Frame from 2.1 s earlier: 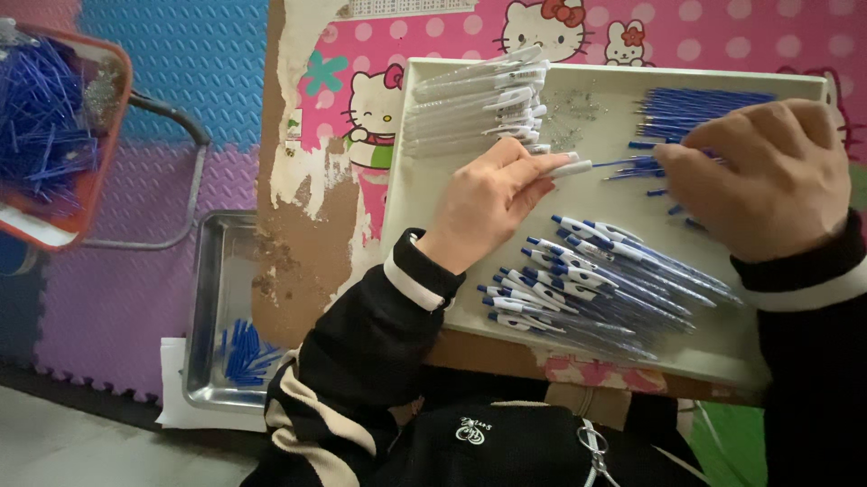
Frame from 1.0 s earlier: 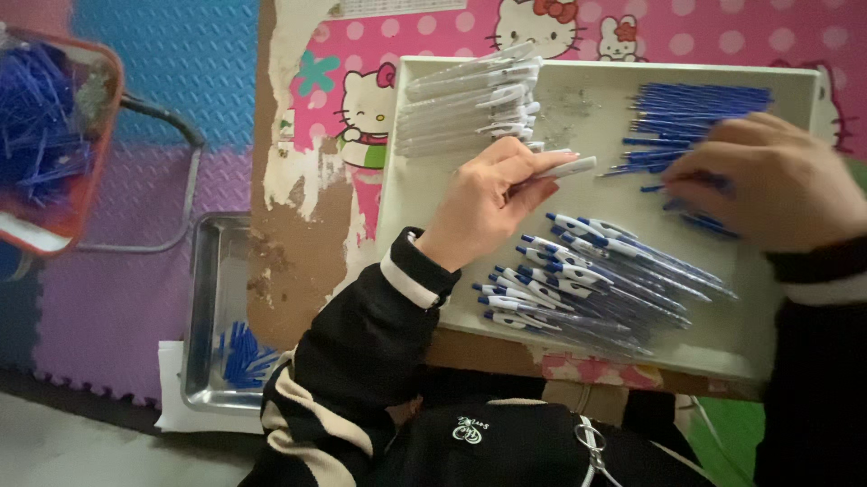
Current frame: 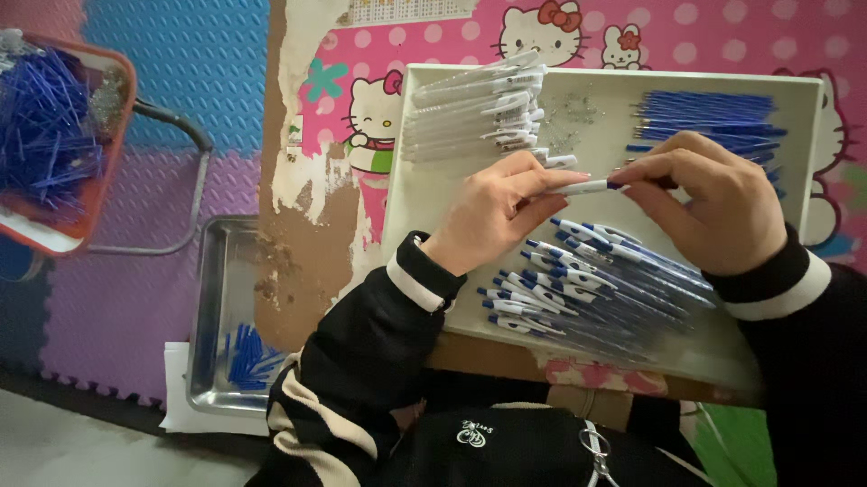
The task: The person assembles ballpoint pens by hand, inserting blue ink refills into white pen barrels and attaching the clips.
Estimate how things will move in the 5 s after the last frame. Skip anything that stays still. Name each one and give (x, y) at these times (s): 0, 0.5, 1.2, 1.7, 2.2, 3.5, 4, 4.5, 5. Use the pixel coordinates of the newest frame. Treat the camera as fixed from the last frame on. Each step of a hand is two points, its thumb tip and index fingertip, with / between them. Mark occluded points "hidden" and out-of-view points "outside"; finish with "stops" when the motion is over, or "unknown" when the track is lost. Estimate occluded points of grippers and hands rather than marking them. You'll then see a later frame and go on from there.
white and clear pen barrel: (558, 191) (565, 196) (556, 190) (575, 185) (581, 183) (576, 192) (581, 201) (678, 231) (663, 278)
blue pen plunger: (619, 184) (643, 184) (633, 171) (645, 166) (653, 163) (640, 184) (638, 190) hidden hidden
left hand: (563, 201)/(584, 171) (570, 206)/(590, 178) (564, 201)/(584, 172) (569, 207)/(586, 165) (564, 203)/(577, 183) (565, 206)/(582, 187) (574, 223)/(584, 194) (587, 226)/(597, 209) (549, 177)/(556, 173)
right hand: (627, 182)/(616, 179) (622, 194)/(633, 167) (653, 159)/(658, 163) (653, 159)/(653, 167) (649, 158)/(657, 162) (645, 179)/(646, 167) (633, 235)/(631, 188) (697, 210)/(714, 187) (629, 253)/(627, 235)

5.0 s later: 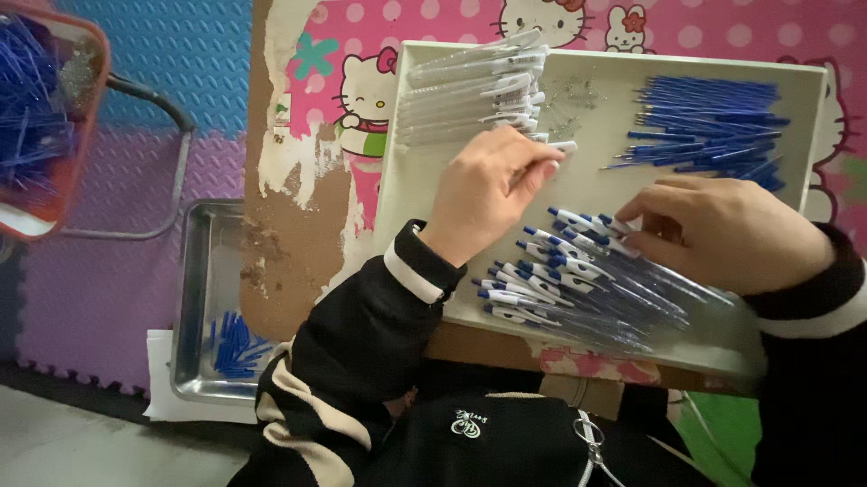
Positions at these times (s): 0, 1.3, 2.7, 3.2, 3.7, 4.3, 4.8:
white and clear pen barrel: (664, 268) (668, 250) stops
white and clear pen barrel: hidden (513, 146) (512, 162) (527, 160) (538, 161) (549, 167) (547, 145)
left hand: (551, 163)/(558, 159) (514, 159)/(499, 150) (513, 162)/(509, 158) (534, 161)/(533, 147) (543, 162)/(537, 156) (560, 170)/(552, 161) (550, 159)/(548, 140)
right hand: (628, 243)/(626, 224) (635, 107)/(640, 109) (623, 150)/(634, 151) (626, 153)/(636, 152) (616, 154)/(623, 155) (609, 160)/(609, 152) (750, 101)/(752, 89)

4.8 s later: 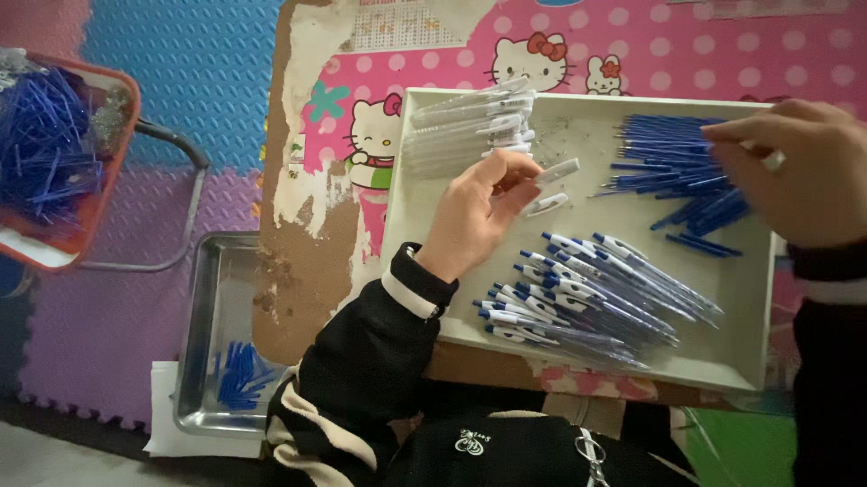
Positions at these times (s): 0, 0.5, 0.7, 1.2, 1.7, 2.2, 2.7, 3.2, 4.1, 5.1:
white and clear pen barrel: (535, 180) (536, 186) (535, 186) (536, 187) (546, 197) (536, 186) (542, 195) (550, 195) (550, 199) (551, 202)
blue ink refill: hidden hidden (651, 164) (629, 171) (594, 190) hidden hidden hidden hidden hidden
blue pen plunger: hidden hidden hidden hidden hidden (667, 223) (654, 176) (611, 185) (620, 181) (604, 189)
left hand: (539, 192)/(536, 175) (535, 192)/(536, 182) (536, 191)/(538, 183) (534, 190)/(537, 185) (547, 199)/(553, 193) (537, 198)/(542, 183) (545, 199)/(552, 190) (549, 201)/(554, 191) (551, 204)/(557, 193) (555, 212)/(562, 196)
right hand: (713, 141)/(714, 130) (711, 142)/(699, 152) (677, 159)/(683, 160) (664, 188)/(663, 158) (592, 186)/(598, 185) (687, 247)/(660, 207) (671, 173)/(679, 145) (618, 191)/(617, 181) (646, 170)/(626, 155) (607, 186)/(627, 191)

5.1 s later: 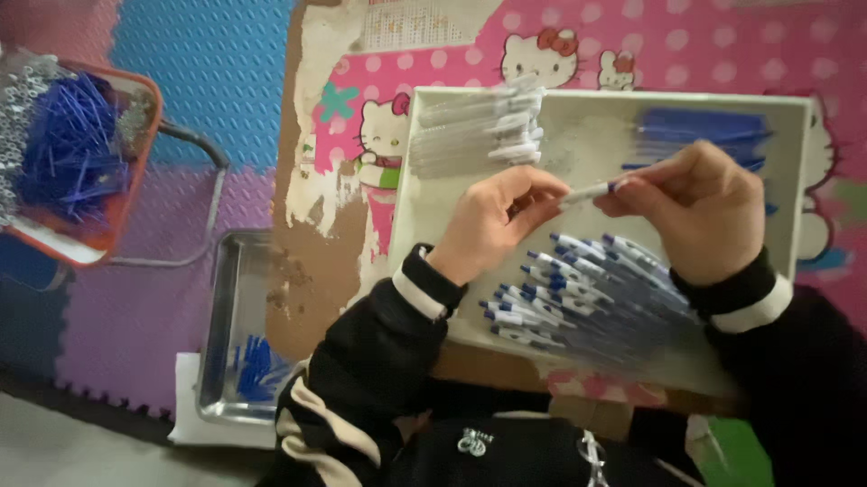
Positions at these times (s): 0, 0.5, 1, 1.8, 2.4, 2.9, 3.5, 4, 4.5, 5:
white and clear pen barrel: (558, 200) (559, 201) (585, 182) (591, 181) (589, 182) (601, 181) (672, 304) (687, 320) stops
white and clear pen barrel: (544, 206) (544, 206) (544, 206) (544, 206) (544, 206) (542, 206) (540, 207) (537, 209) (530, 193) (536, 190)
left hand: (562, 210)/(569, 194) (561, 210)/(568, 200) (558, 206)/(568, 179) (556, 204)/(570, 181) (556, 205)/(566, 183) (562, 208)/(574, 183) (546, 213)/(547, 190) (538, 217)/(537, 204) (534, 204)/(542, 166) (541, 195)/(553, 170)
right hand: (616, 183)/(638, 189) (610, 201)/(622, 190) (657, 162)/(663, 170) (666, 149)/(659, 149) (664, 155)/(660, 162) (655, 169)/(652, 151) (648, 280)/(636, 247) (659, 288)/(646, 281) (582, 203)/(579, 182) (612, 165)/(596, 163)

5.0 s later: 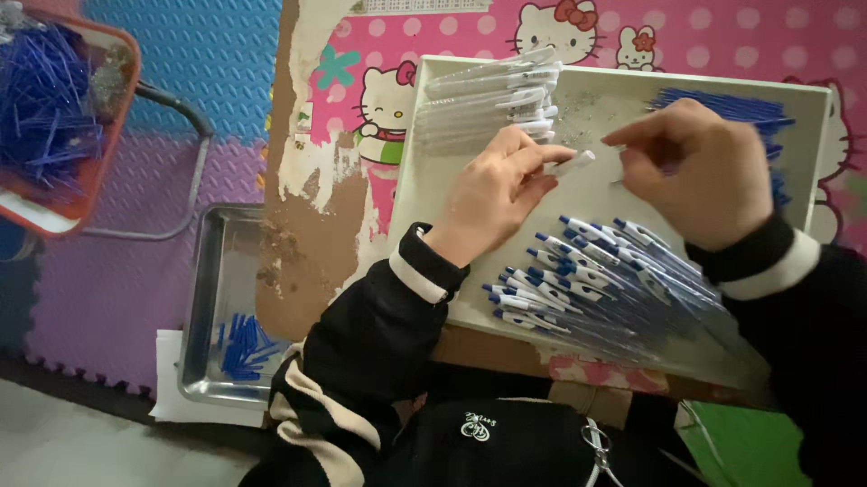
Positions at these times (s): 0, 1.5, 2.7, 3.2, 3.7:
white and clear pen barrel: (553, 170) (567, 175) (566, 166) (566, 172) (572, 178)
blue ink refill: hidden hidden hidden (734, 111) (687, 150)
left hand: (555, 176)/(569, 151) (560, 172)/(590, 149) (570, 177)/(579, 153) (568, 179)/(582, 158) (576, 185)/(593, 163)
right hand: (630, 148)/(614, 145) (655, 154)/(642, 134) (735, 125)/(738, 132) (732, 117)/(748, 115) (681, 145)/(684, 145)

